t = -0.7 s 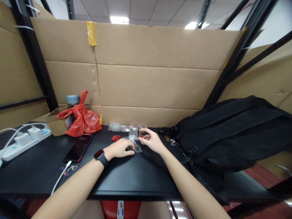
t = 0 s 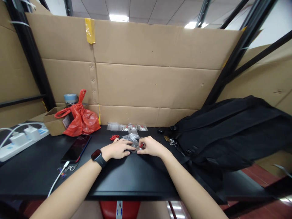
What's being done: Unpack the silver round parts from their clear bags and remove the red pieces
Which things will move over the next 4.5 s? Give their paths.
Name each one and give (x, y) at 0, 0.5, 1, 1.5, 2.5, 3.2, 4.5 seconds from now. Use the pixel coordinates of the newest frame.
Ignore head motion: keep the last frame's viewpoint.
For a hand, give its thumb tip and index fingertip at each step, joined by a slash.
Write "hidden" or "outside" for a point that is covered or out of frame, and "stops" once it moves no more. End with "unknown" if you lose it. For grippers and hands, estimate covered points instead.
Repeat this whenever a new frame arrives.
silver round part: (141, 145) (135, 146) (133, 141) (132, 142) (132, 145) (131, 141) (129, 124)
small clear plastic bag: (132, 143) (130, 143) (132, 147) (133, 149) (132, 145) (131, 141) (129, 125)
small clear plastic bag: (134, 135) (134, 135) (134, 135) (134, 135) (134, 135) (134, 135) (131, 143)
right hand: (138, 153)/(140, 149) (135, 150)/(135, 148) (134, 144)/(133, 141) (135, 145)/(134, 146) (137, 144)/(140, 148) (135, 144)/(132, 141) (133, 150)/(131, 148)

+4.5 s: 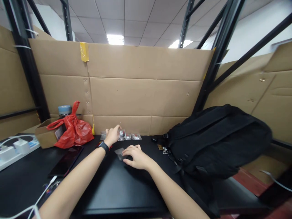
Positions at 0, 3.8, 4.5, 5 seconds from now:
small clear plastic bag: (120, 153) (118, 147) (116, 155) (116, 155)
left hand: (118, 134)/(121, 130) (121, 164)/(124, 159) (106, 149)/(108, 147) (107, 148)/(107, 149)
right hand: (124, 160)/(122, 158) (151, 216)/(147, 203) (136, 153)/(135, 147) (136, 154)/(134, 145)

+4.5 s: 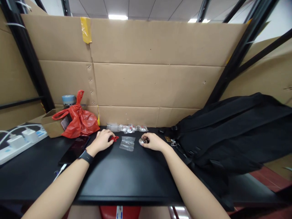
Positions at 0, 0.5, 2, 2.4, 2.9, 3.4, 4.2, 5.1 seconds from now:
silver round part: (143, 141) (142, 142) (125, 138) (125, 139) (126, 139) (127, 141) (128, 143) (130, 142)
small red piece: (114, 139) (114, 140) (123, 137) (124, 138) hidden hidden hidden (128, 143)
left hand: (113, 140)/(114, 139) (113, 140)/(113, 140) (124, 137)/(126, 140) (123, 138)/(125, 140) (125, 140)/(125, 142) (125, 141)/(127, 142) (126, 143)/(127, 145) (131, 149)/(129, 145)
right hand: (143, 145)/(141, 139) (143, 146)/(140, 137) (124, 144)/(125, 134) (124, 144)/(126, 138) (129, 140)/(127, 141) (128, 144)/(127, 146) (130, 145)/(129, 148) (132, 145)/(132, 147)

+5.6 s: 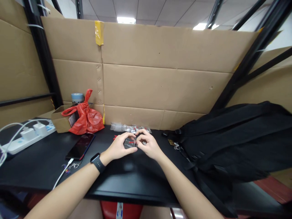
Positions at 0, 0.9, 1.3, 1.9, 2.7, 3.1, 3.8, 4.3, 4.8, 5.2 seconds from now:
silver round part: (136, 141) (134, 139) (133, 139) (133, 140) (132, 140) (132, 139) (135, 145) (133, 146) (137, 152) (136, 154)
small red piece: (134, 142) (133, 142) (133, 144) hidden hidden hidden (134, 142) (133, 141) (136, 149) (137, 152)
left hand: (137, 149)/(137, 138) (133, 144)/(136, 135) (133, 144)/(131, 136) (134, 143)/(131, 137) (132, 141)/(130, 138) (132, 140)/(129, 137) (134, 143)/(134, 143) (132, 141)/(134, 142) (128, 148)/(132, 148) (116, 138)/(118, 135)
right hand: (138, 143)/(137, 145) (134, 144)/(136, 137) (133, 146)/(134, 136) (132, 147)/(133, 136) (132, 148)/(134, 137) (132, 144)/(134, 139) (134, 140)/(135, 144) (132, 148)/(134, 144) (138, 155)/(138, 150) (146, 145)/(145, 139)

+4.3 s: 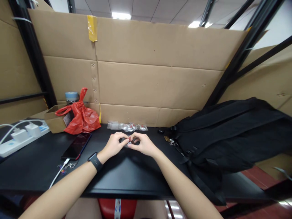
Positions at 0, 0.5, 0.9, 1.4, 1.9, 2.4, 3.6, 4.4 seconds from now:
silver round part: (130, 144) (133, 149) stops
silver round part: hidden hidden (143, 140) (143, 139) (141, 137) (128, 137) (127, 136) (127, 140)
small red piece: (130, 139) (132, 146) (133, 150) (133, 150) (133, 150) (133, 150) (133, 150) (133, 146)
small red piece: hidden hidden (113, 136) (117, 136) (121, 131) (127, 136) (127, 134) (127, 137)
left hand: (129, 139)/(130, 140) (124, 146)/(129, 146) (112, 137)/(114, 133) (117, 137)/(117, 138) (119, 132)/(119, 133) (126, 136)/(127, 137) (125, 134)/(128, 132) (126, 137)/(127, 138)
right hand: (129, 146)/(130, 142) (134, 153)/(134, 148) (142, 143)/(142, 137) (142, 143)/(141, 138) (140, 139)/(140, 133) (128, 143)/(128, 134) (130, 137)/(130, 140) (132, 151)/(133, 151)

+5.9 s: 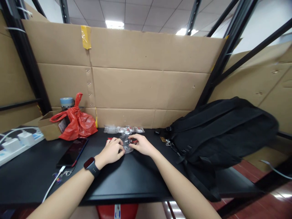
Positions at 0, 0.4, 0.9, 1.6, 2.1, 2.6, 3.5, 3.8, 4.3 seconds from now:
silver round part: (131, 142) (137, 145) (136, 144) (134, 147) (130, 148) (128, 146) (127, 143) stops
left hand: (124, 151)/(125, 153) (125, 152)/(129, 149) (125, 157)/(129, 152) (124, 160)/(129, 154) (124, 163)/(129, 154) (123, 164)/(128, 154) (124, 162)/(128, 158) (124, 162)/(128, 158) (116, 146)/(123, 140)
right hand: (129, 145)/(127, 139) (132, 152)/(132, 146) (131, 153)/(135, 147) (131, 153)/(133, 150) (134, 149)/(131, 149) (130, 151)/(131, 148) (138, 139)/(138, 139) (140, 145)/(138, 141) (140, 144)/(137, 142)

